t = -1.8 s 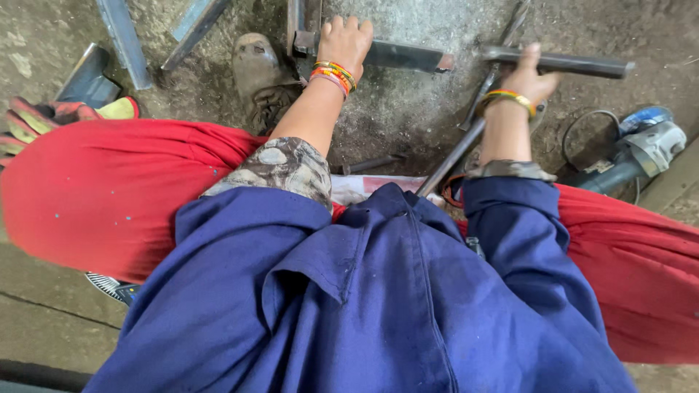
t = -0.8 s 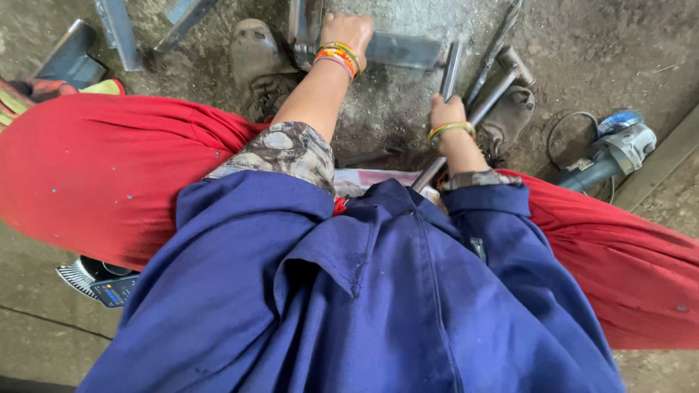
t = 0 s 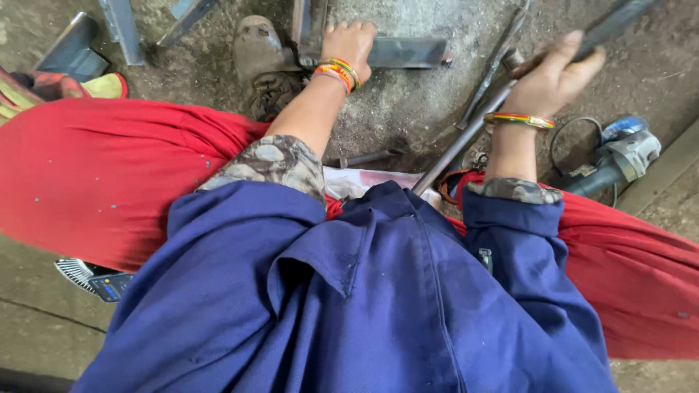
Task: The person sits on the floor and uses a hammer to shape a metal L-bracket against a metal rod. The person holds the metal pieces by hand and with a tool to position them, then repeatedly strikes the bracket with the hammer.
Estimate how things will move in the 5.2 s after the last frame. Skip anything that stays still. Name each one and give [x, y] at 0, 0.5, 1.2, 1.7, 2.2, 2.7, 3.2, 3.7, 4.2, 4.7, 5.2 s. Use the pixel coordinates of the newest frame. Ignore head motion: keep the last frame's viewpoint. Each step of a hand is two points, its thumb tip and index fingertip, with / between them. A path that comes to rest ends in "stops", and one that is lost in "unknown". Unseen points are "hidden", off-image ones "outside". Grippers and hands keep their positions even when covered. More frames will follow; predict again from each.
dark steel chisel bar: [584, 39] [508, 45] [483, 63] [455, 85] [449, 90] [452, 91] [455, 92] [484, 85] [487, 83] [561, 65] [589, 63]
notched steel L-bracket: [376, 51] [374, 48] [375, 51] [376, 53] [379, 54] [377, 51] [376, 56] [381, 52] [384, 53] [387, 66] [382, 69]
left hand: [359, 63]/[365, 35] [359, 62]/[361, 34] [360, 60]/[365, 33] [362, 60]/[368, 33] [365, 60]/[370, 32] [363, 56]/[370, 31] [364, 53]/[372, 33] [364, 56]/[372, 31] [363, 59]/[372, 36] [363, 78]/[367, 55] [364, 86]/[364, 61]
right hand: [571, 39]/[569, 41] [491, 64]/[507, 68] [457, 89]/[477, 87] [452, 94]/[462, 102] [446, 102]/[461, 106] [442, 93]/[451, 103] [448, 91]/[458, 103] [474, 84]/[471, 97] [475, 87]/[466, 103] [557, 60]/[546, 62] [561, 56]/[604, 44]

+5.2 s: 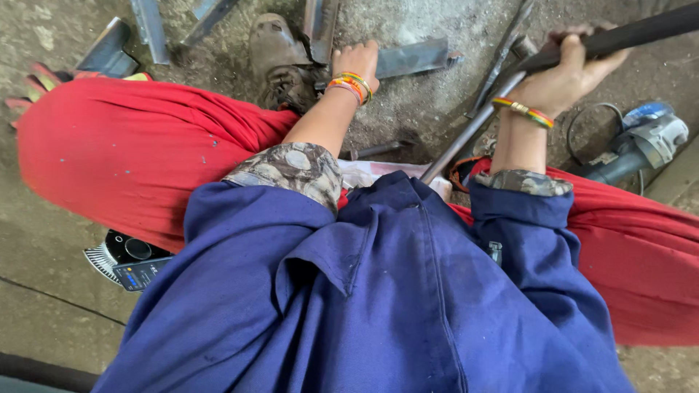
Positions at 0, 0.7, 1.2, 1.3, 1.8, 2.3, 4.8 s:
dark steel chisel bar: [601, 44] [584, 38] [568, 39] [528, 46] [519, 50] [541, 54] [590, 79]
right hand: [571, 38]/[617, 23] [623, 8]/[583, 29] [586, 10]/[553, 26] [561, 15]/[530, 32] [559, 21]/[530, 40] [582, 23]/[550, 39] [623, 46]/[599, 61]

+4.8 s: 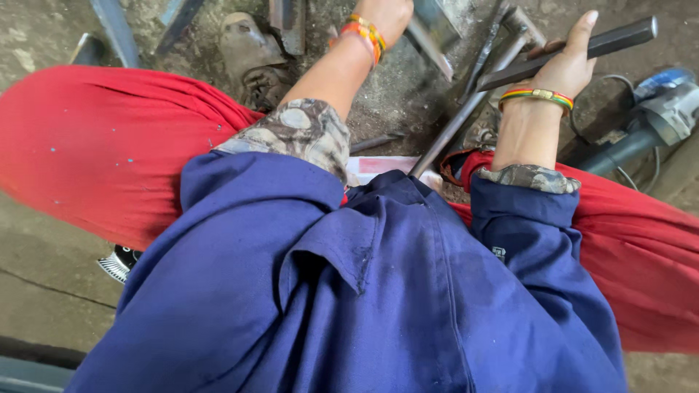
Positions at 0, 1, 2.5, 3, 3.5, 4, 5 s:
dark steel chisel bar: [568, 53] [499, 55] [507, 32] [527, 47] [521, 53] [489, 67] [502, 55]
notched steel L-bracket: hidden [388, 34] [376, 33] [386, 30] [386, 28] [377, 49] [389, 79]
right hand: [598, 16]/[576, 34] [522, 35]/[521, 36] [503, 25]/[527, 23] [541, 36]/[554, 43] [527, 49]/[552, 52] [491, 61]/[520, 54] [504, 51]/[533, 52]

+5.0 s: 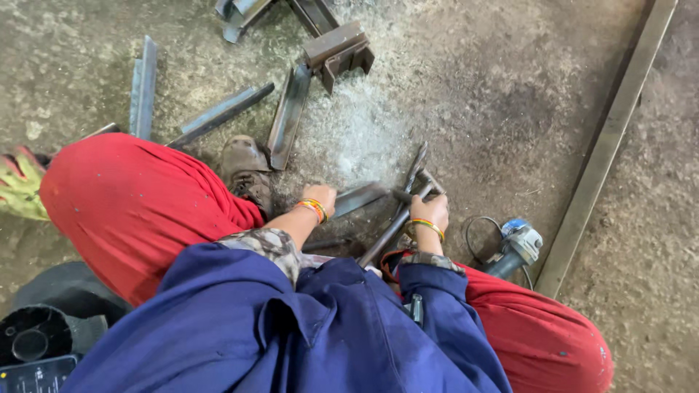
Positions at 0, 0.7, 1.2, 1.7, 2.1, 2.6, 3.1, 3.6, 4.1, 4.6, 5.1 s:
dark steel chisel bar: [415, 200] [398, 223] [371, 189] [355, 178] [351, 183] [353, 201] [400, 181] [397, 190] [391, 178] [395, 176] [403, 178]
notched steel L-bracket: [341, 204] [334, 181] [331, 188] [335, 191] [334, 190] [333, 191] [321, 191] [326, 195] [327, 199] [330, 189] [332, 188]
left hand: [329, 201]/[330, 199] [327, 184]/[318, 181] [324, 198]/[315, 191] [327, 202]/[323, 197] [327, 204]/[323, 197] [323, 201]/[322, 197] [321, 200]/[326, 192] [318, 205]/[327, 188] [318, 203]/[326, 185] stops
right hand: [416, 197]/[433, 202] [386, 222]/[394, 224] [369, 206]/[377, 187] [351, 199]/[360, 171] [351, 199]/[358, 175] [358, 214]/[361, 193] [393, 195]/[410, 181] [393, 198]/[403, 195] [387, 193]/[398, 185] [389, 192]/[402, 186] [395, 194]/[406, 191]

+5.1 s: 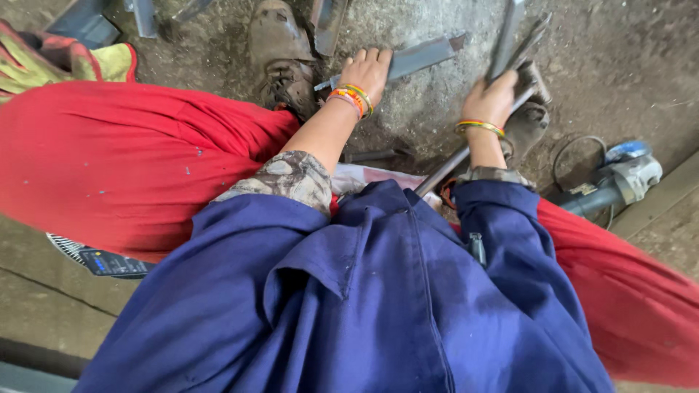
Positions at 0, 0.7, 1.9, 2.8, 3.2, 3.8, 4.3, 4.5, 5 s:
dark steel chisel bar: [501, 52] [539, 38] [482, 75] [490, 53] [469, 77] [441, 86] [448, 68] [433, 83] [443, 71]
left hand: [373, 86]/[385, 58] [372, 82]/[382, 58] [373, 78]/[380, 60] [374, 67]/[378, 57] [376, 82]/[378, 35] [377, 71]/[379, 58] [377, 67]/[379, 56] stops
right hand: [483, 78]/[501, 74] [497, 61]/[525, 56] [482, 89]/[502, 79] [480, 78]/[509, 71] [457, 102]/[476, 98] [433, 107]/[450, 84] [437, 94]/[455, 76] [430, 103]/[446, 82] [443, 86]/[461, 68]

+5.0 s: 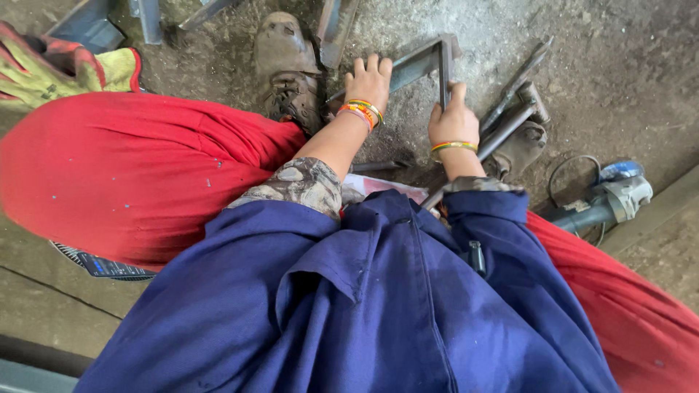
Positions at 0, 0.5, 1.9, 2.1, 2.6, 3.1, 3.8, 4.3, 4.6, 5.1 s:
dark steel chisel bar: [446, 85] [480, 83] outside [507, 15] [517, 16] [552, 6] [521, 14] [520, 14] outside [573, 4]
left hand: [380, 80]/[383, 65] [401, 68]/[393, 50] [395, 70]/[402, 56] [395, 70]/[401, 57] [394, 72]/[401, 56] [395, 77]/[402, 60] [396, 75]/[404, 60] [397, 75]/[403, 62] [393, 80]/[401, 64] [395, 81]/[400, 68]
right hand: [445, 100]/[463, 83] [488, 77]/[492, 78] outside outside outside outside outside outside outside outside

